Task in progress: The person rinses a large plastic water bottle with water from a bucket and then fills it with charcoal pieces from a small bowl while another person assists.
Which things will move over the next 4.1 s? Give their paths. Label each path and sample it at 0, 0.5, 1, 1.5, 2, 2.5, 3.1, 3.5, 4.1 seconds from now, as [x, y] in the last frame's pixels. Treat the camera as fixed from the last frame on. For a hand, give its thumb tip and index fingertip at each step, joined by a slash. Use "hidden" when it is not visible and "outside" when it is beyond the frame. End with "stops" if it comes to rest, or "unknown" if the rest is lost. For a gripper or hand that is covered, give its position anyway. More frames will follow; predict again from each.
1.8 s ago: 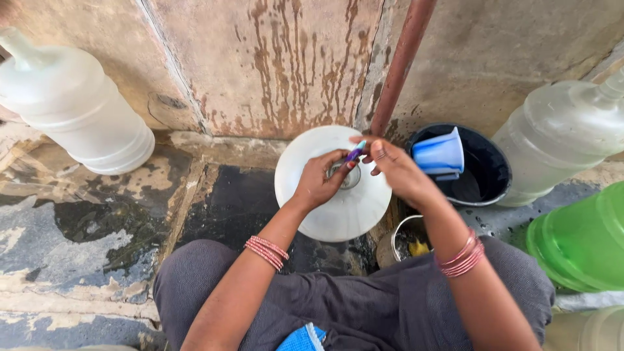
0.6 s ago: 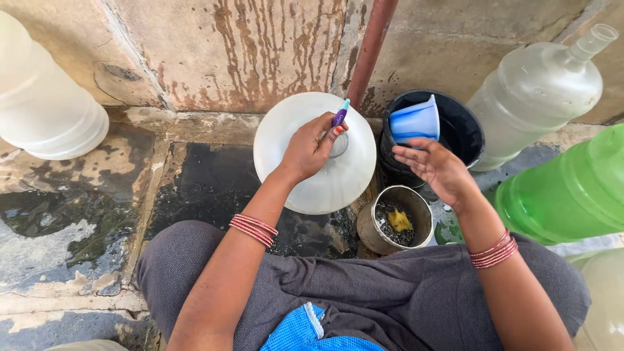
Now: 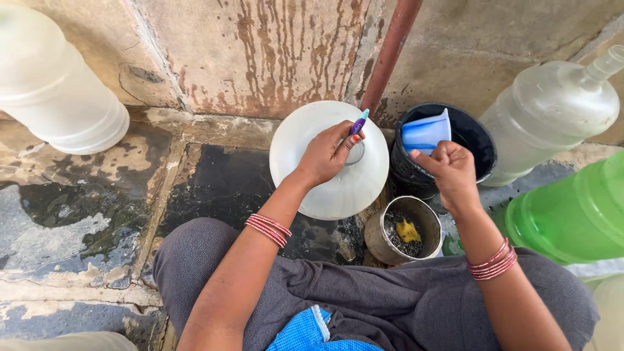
purple and teal toothbrush: [358, 125] [358, 138] [383, 142] [359, 156] [355, 153] [366, 150] [382, 150] [365, 153] [380, 158]
left hand: [357, 136]/[359, 137] [357, 150]/[362, 141] [360, 159]/[361, 153] [337, 140]/[355, 146] [359, 175]/[355, 140] [361, 179]/[360, 153] [358, 180]/[356, 154] [358, 182]/[359, 154] [361, 181]/[363, 159]
right hand: [419, 166]/[437, 170] [362, 140]/[361, 122] [400, 119]/[391, 122] [374, 143]/[366, 134] [361, 142]/[358, 141] [377, 138]/[375, 134] [394, 138]/[397, 142] [374, 141]/[371, 139] [393, 146]/[400, 152]

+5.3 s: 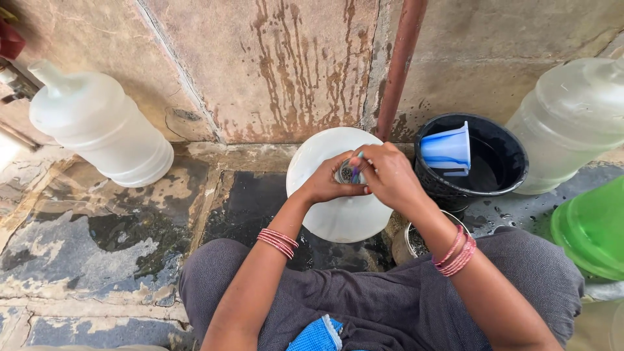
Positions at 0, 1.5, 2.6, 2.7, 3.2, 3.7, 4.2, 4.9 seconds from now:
purple and teal toothbrush: [356, 169] [365, 171] [365, 171] [366, 166] [363, 165] [367, 175] [361, 167] [369, 164]
left hand: [367, 191]/[367, 164] [374, 202]/[377, 166] [376, 201]/[378, 163] [374, 198]/[376, 159] [366, 193]/[358, 155] [368, 208]/[374, 177] [369, 199]/[371, 165] [365, 193]/[367, 164]
right hand: [359, 161]/[358, 159] [366, 155]/[368, 156] [366, 153]/[367, 156] [368, 148]/[368, 155] [371, 148]/[366, 155] [366, 160]/[368, 167] [361, 151]/[362, 155] [379, 149]/[378, 152]

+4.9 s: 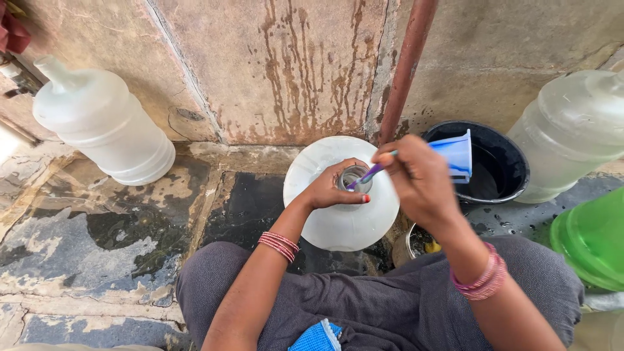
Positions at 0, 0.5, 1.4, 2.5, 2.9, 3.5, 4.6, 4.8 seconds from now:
purple and teal toothbrush: [371, 173] [371, 175] [376, 178] [373, 185] [364, 191] [353, 181] [352, 186] [368, 176]
left hand: [366, 201]/[368, 172] [365, 205]/[368, 174] [365, 204]/[368, 177] [363, 210]/[371, 178] [361, 210]/[368, 185] [368, 194]/[352, 158] [363, 207]/[366, 178] [364, 207]/[366, 182]
right hand: [381, 157]/[380, 161] [380, 162]/[377, 163] [383, 163]/[381, 172] [374, 180]/[375, 179] [361, 183]/[360, 179] [354, 185]/[355, 182] [356, 181]/[354, 178] [377, 166]/[373, 166]

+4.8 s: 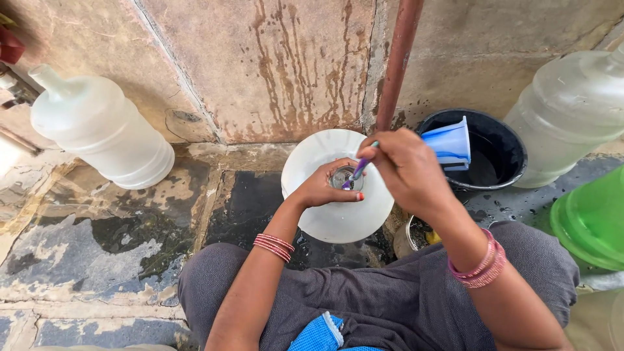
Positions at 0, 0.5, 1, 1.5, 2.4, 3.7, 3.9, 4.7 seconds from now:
purple and teal toothbrush: [360, 168] [360, 170] [356, 173] [354, 175] [361, 174] [382, 158] [350, 172] [360, 172]
right hand: [369, 157]/[365, 157] [368, 159]/[366, 160] [361, 170]/[358, 166] [359, 170]/[356, 169] [363, 171]/[359, 168] [397, 145]/[392, 148] [360, 165]/[358, 164] [369, 168]/[365, 166]

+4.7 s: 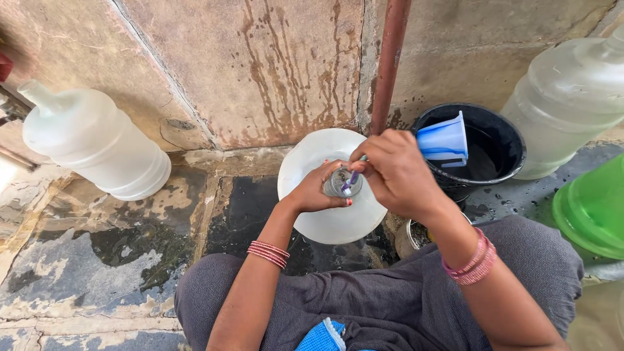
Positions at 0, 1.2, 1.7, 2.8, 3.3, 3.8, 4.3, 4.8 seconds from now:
purple and teal toothbrush: [354, 175] hidden [359, 162] hidden [344, 172] [367, 165] [356, 174] [352, 178]
left hand: [350, 206]/[353, 168] [355, 206]/[360, 175] [355, 197]/[355, 160] [354, 202]/[349, 191] [362, 194]/[351, 155] [356, 211]/[364, 175] [355, 201]/[358, 167] [359, 200]/[360, 166]
right hand: [363, 171]/[359, 169] [344, 193]/[342, 185] [368, 143]/[364, 156] [345, 194]/[344, 189] [347, 163]/[346, 160] [372, 147]/[368, 150] [364, 160]/[361, 158] [349, 173]/[352, 170]

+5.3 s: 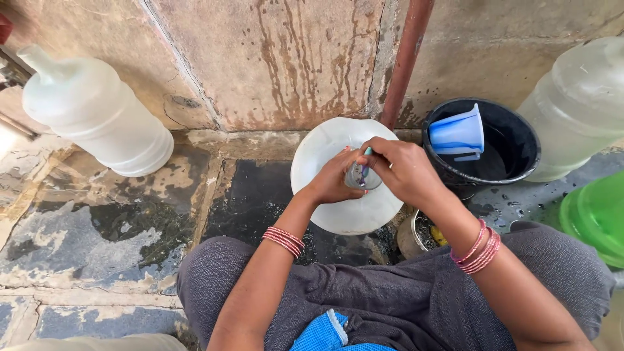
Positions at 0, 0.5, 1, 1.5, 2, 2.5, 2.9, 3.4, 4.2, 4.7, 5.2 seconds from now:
purple and teal toothbrush: [366, 168] [362, 169] [361, 165] [371, 164] [378, 163] [366, 168] [366, 165] [364, 168] [378, 162] [388, 155] [388, 164]
right hand: [366, 155]/[364, 148] [359, 162]/[358, 154] [361, 153]/[363, 151] [372, 163]/[372, 155] [385, 155]/[384, 150] [363, 163]/[367, 157] [369, 157]/[370, 152] [370, 164]/[369, 158] [383, 151]/[385, 149] [397, 144]/[397, 141] [396, 159]/[396, 153]

